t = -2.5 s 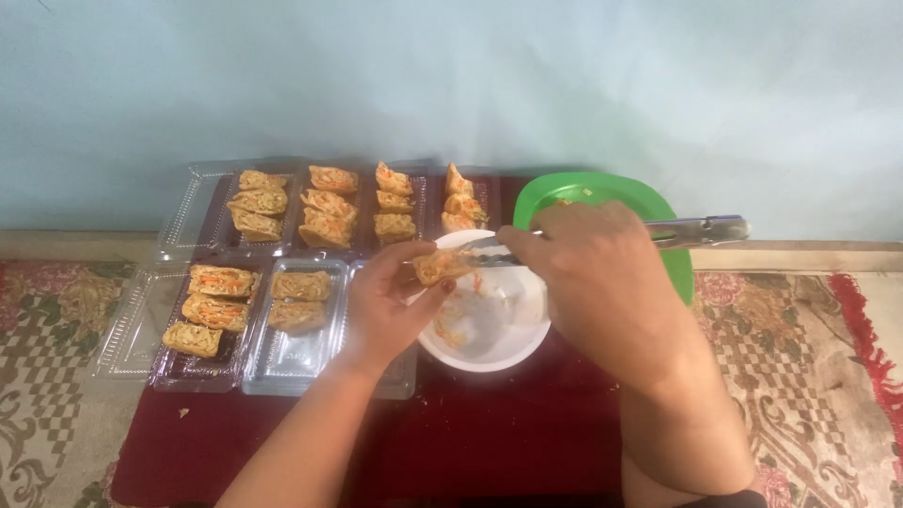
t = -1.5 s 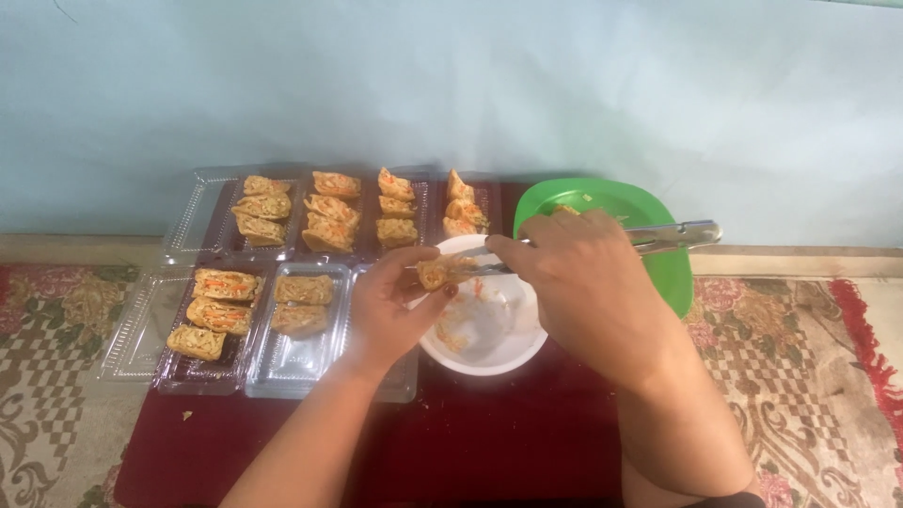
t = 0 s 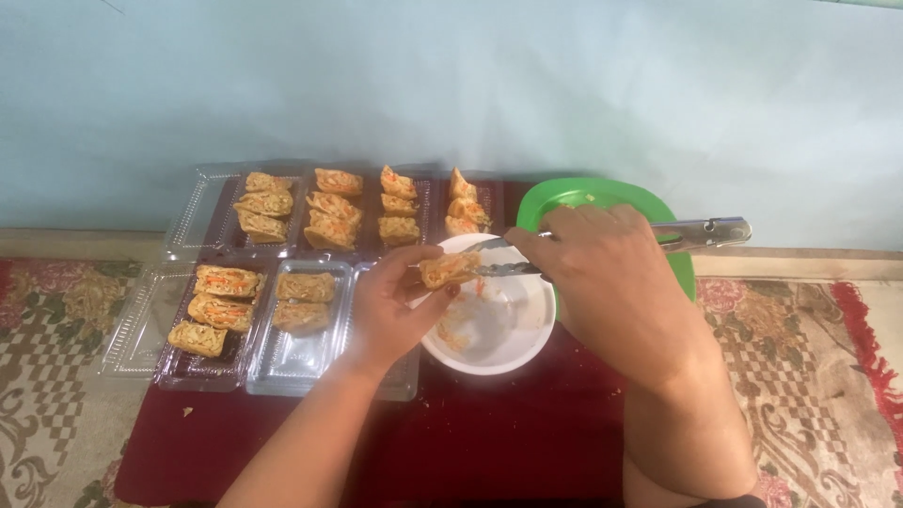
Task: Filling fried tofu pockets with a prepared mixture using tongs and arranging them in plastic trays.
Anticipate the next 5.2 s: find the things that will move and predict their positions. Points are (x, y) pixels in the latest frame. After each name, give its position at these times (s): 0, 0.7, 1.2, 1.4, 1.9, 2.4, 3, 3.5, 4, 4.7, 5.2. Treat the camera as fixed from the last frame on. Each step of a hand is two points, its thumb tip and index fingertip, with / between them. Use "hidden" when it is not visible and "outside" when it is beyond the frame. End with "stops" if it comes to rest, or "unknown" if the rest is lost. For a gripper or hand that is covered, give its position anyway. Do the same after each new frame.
metal tongs: (607, 246) (592, 246) (598, 250) (603, 252) (623, 247) (653, 250) (559, 276) (584, 298) (570, 289) (539, 292) (534, 295)
stuffed fried tofu pocket: (449, 270) (450, 271) (450, 272) (451, 270) (445, 269) (363, 277) (281, 351) (284, 358) stops
left hand: (455, 289)/(441, 257) (456, 292)/(443, 257) (456, 292)/(443, 257) (454, 290)/(442, 258) (451, 291)/(438, 257) (369, 306)/(358, 261) (273, 367)/(280, 333) (284, 375)/(285, 331) (324, 326)/(311, 335) (400, 274)/(430, 245) (398, 270)/(432, 248)
right hand: (591, 269)/(515, 244) (560, 268)/(496, 246) (581, 268)/(512, 248) (584, 274)/(522, 255) (554, 258)/(528, 242) (612, 238)/(560, 224) (529, 293)/(477, 267) (540, 319)/(519, 277) (530, 307)/(513, 270) (514, 306)/(494, 280) (502, 306)/(489, 276)

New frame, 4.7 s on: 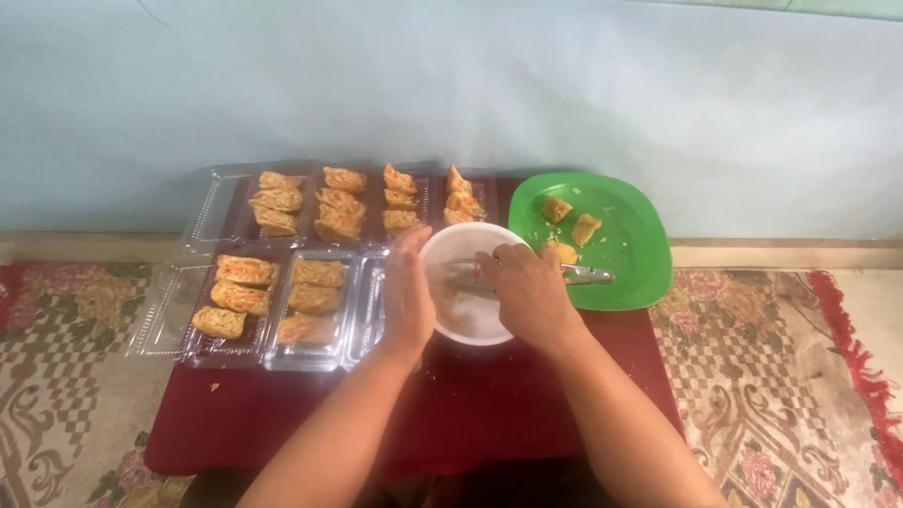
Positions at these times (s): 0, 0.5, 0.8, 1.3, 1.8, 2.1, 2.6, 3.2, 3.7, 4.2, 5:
left hand: (404, 255)/(429, 232) (401, 254)/(431, 235) (398, 245)/(414, 224) (401, 270)/(386, 256) (399, 264)/(386, 252) (390, 265)/(389, 254) (303, 389)/(287, 356) (299, 379)/(297, 359) (268, 374)/(282, 357) (256, 374)/(283, 361) (315, 340)/(327, 336)
right hand: (507, 290)/(487, 266) (496, 290)/(483, 262) (484, 297)/(476, 265) (477, 281)/(476, 265) (477, 281)/(474, 269) (456, 297)/(450, 286) (403, 375)/(400, 375) (406, 368)/(408, 371) (399, 368)/(412, 375) (405, 372)/(412, 377) (392, 375)/(389, 362)

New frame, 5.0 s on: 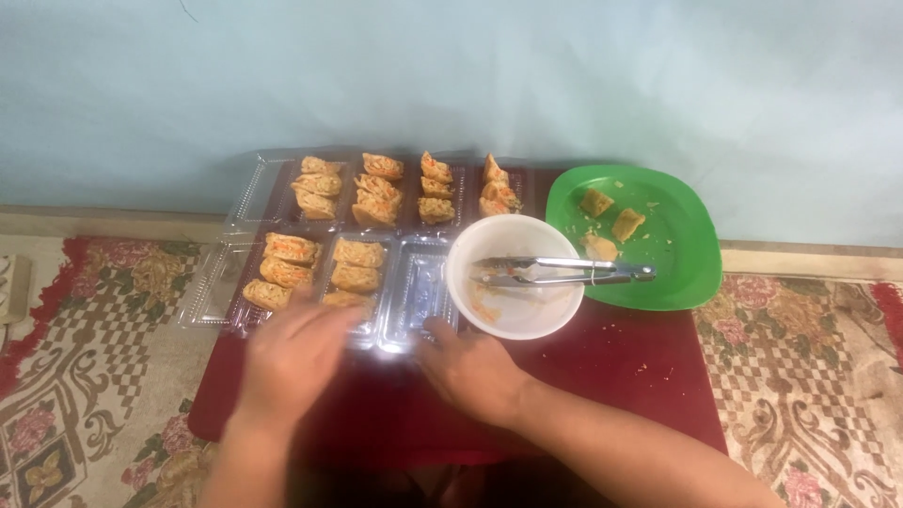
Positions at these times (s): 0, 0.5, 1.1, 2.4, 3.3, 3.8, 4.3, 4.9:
empty fried tofu pocket: (628, 224) (628, 224) (628, 224) (628, 224) (634, 222) (637, 222) (645, 204) (496, 257)
left hand: (349, 319)/(360, 315) (448, 218)/(459, 200) (462, 227)/(468, 229) (480, 242)/(476, 241) (481, 244)/(481, 245) (482, 244)/(478, 245) (482, 246)/(480, 232) (494, 262)/(507, 241)
right hand: (421, 359)/(418, 346) (440, 360)/(430, 343) (454, 341)/(444, 323) (458, 331)/(448, 317) (622, 218)/(624, 194) (645, 227)/(640, 215) (647, 211)/(645, 196) (521, 254)/(505, 246)

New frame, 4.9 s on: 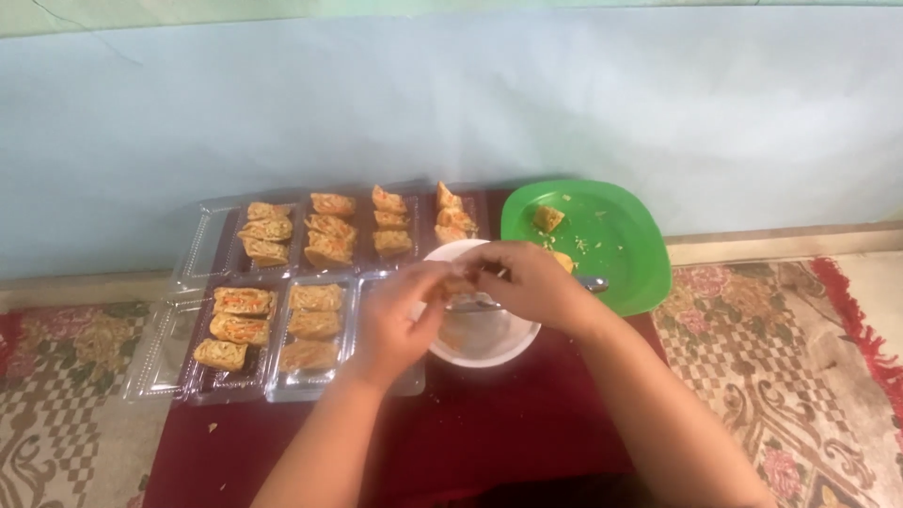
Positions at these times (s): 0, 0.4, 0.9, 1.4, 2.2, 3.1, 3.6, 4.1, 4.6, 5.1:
metal tongs: (519, 291) (521, 292) (555, 297) (515, 315) (547, 299) (538, 287) (527, 312) (556, 301) (544, 317) (562, 322)
empty fried tofu pocket: (451, 285) (404, 250) (400, 253) (408, 263) (418, 261) stops
left hand: (449, 291)/(459, 269) (429, 285)/(400, 230) (414, 269)/(392, 232) (422, 282)/(405, 244) (424, 268)/(414, 247) stops
right hand: (476, 279)/(460, 272) (505, 317)/(507, 282) (533, 307)/(548, 304) (503, 327)/(509, 318) (539, 313)/(529, 290) (523, 299)/(512, 270) (520, 325)/(497, 300) (555, 304)/(535, 288) (539, 319)/(511, 295) (555, 327)/(538, 313)

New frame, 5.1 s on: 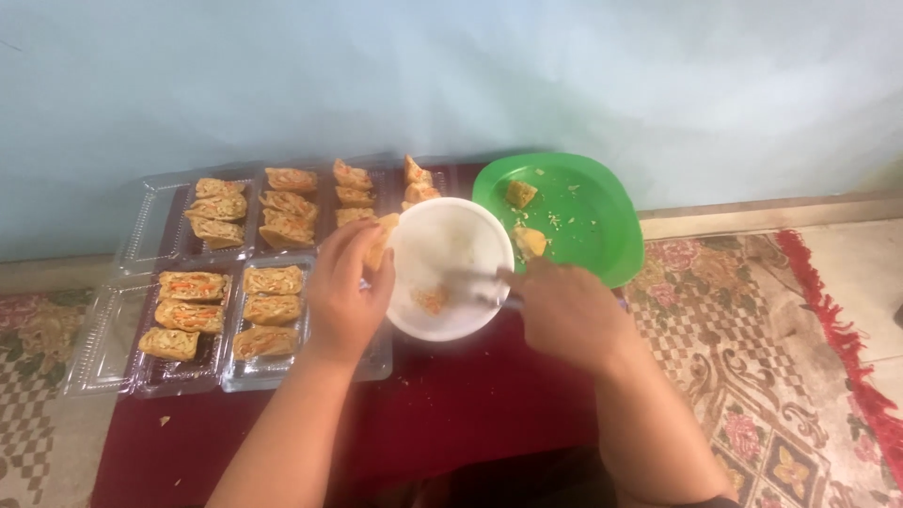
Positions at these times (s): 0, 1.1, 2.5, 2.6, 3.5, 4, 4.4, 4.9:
metal tongs: (533, 298) (521, 299) (504, 318) (505, 310) (507, 312) (513, 296) (534, 308) (518, 297)
right hand: (526, 304)/(509, 290) (523, 314)/(497, 287) (506, 323)/(487, 321) (510, 314)/(488, 311) (497, 310)/(489, 319) (505, 300)/(489, 288) (524, 315)/(502, 317) (519, 297)/(490, 288)

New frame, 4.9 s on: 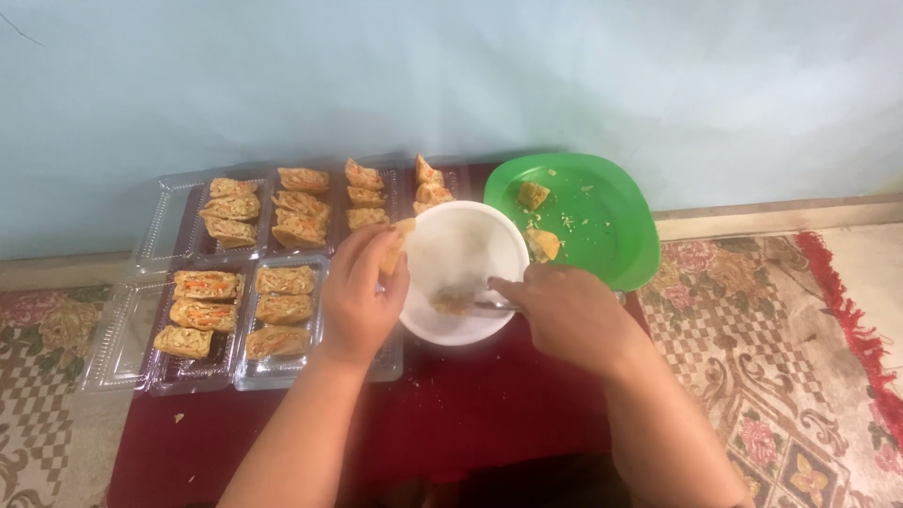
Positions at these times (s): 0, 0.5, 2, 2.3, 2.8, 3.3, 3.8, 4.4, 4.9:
metal tongs: (528, 301) (565, 286) (550, 279) (547, 296) (532, 304) (547, 283) (557, 278) (544, 302) (520, 305)
right hand: (529, 301)/(500, 292) (553, 293)/(546, 300) (540, 282)/(540, 302) (533, 304)/(532, 320) (517, 312)/(507, 317) (543, 290)/(522, 289) (541, 281)/(541, 294) (550, 302)/(522, 303) (528, 306)/(494, 295)

